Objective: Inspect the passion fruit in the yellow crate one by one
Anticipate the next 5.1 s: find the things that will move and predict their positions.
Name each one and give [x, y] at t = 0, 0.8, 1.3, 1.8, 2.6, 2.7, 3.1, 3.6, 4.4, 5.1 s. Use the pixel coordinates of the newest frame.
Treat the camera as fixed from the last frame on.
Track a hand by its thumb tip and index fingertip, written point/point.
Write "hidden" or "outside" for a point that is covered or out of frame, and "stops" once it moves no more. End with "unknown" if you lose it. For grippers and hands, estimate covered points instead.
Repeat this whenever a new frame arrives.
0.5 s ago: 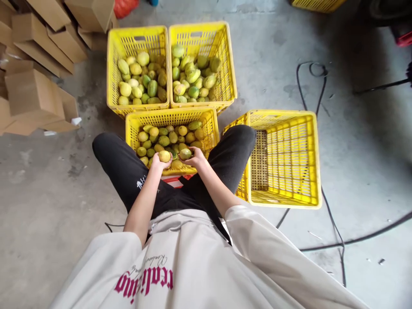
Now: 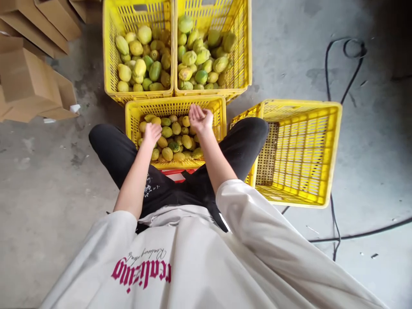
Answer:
round yellow passion fruit: hidden [168, 155] [168, 156] [168, 140] [169, 143] [171, 145] [172, 145] [168, 146] [168, 143] [170, 142]
oval yellow-green passion fruit: hidden [187, 141] [185, 137] [183, 133] [203, 135] [200, 143] [191, 142] [187, 141] stops
left hand: [155, 123]/[160, 123] [171, 155]/[164, 152] [172, 156]/[163, 149] [169, 135]/[167, 136] [172, 140]/[171, 131] [172, 139]/[172, 131] [165, 134]/[170, 132] [162, 131]/[167, 135] [157, 130]/[165, 130] [163, 132]/[166, 128]
right hand: [200, 109]/[197, 106] [183, 146]/[186, 142] unknown

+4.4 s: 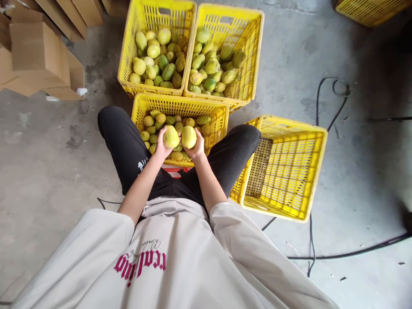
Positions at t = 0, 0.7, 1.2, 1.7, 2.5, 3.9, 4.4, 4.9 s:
right hand: [191, 124]/[186, 129] [192, 123]/[186, 130] [192, 129]/[188, 132] [192, 126]/[188, 131] [182, 130]/[181, 134] [181, 132]/[181, 137] [190, 125]/[186, 135] [189, 123]/[187, 132]

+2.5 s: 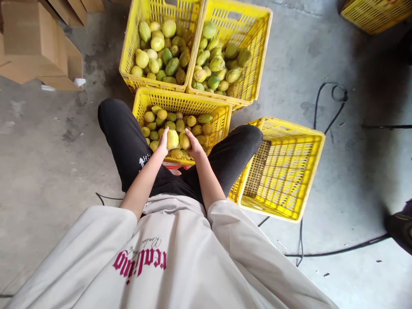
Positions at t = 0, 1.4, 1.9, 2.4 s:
right hand: [184, 127]/[182, 131] [182, 129]/[182, 134] [193, 122]/[188, 133] [192, 120]/[189, 130]

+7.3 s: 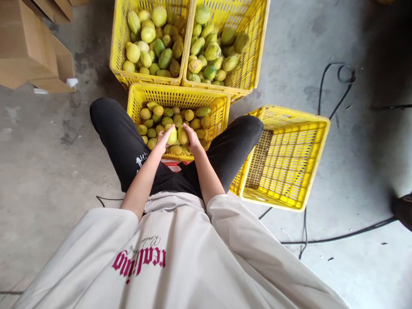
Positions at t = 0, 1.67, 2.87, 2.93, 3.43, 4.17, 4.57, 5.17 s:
left hand: [172, 125]/[172, 128] [163, 128]/[168, 129] [171, 124]/[173, 128] [171, 125]/[172, 129] [164, 127]/[168, 126] [165, 127]/[169, 128] [167, 125]/[170, 128] [169, 123]/[171, 127]
right hand: [180, 119]/[181, 126] [178, 119]/[180, 127] [182, 117]/[180, 124] [181, 118]/[179, 125] [190, 117]/[185, 126] [187, 116]/[183, 126] unknown

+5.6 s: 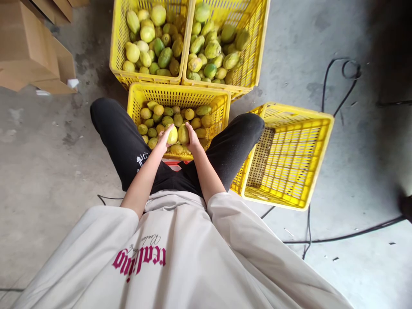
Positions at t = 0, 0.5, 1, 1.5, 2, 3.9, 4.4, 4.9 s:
left hand: [171, 122]/[170, 129] [163, 126]/[168, 128] stops
right hand: [184, 120]/[180, 126] [186, 120]/[183, 125] [187, 118]/[182, 123] [187, 119]/[183, 126] [188, 118]/[183, 126] [191, 115]/[185, 125] [189, 115]/[183, 120] [195, 110]/[187, 122]

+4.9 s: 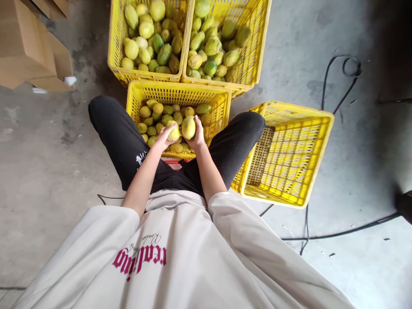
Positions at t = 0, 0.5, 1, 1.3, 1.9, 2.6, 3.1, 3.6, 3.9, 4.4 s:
left hand: [177, 123]/[172, 123] [169, 122]/[172, 123] [172, 122]/[174, 120] [172, 122]/[173, 122] [168, 122]/[169, 122] [175, 121]/[166, 124] [171, 116]/[170, 121] [166, 117]/[168, 119] [164, 120]/[167, 119] [169, 118]/[171, 119]

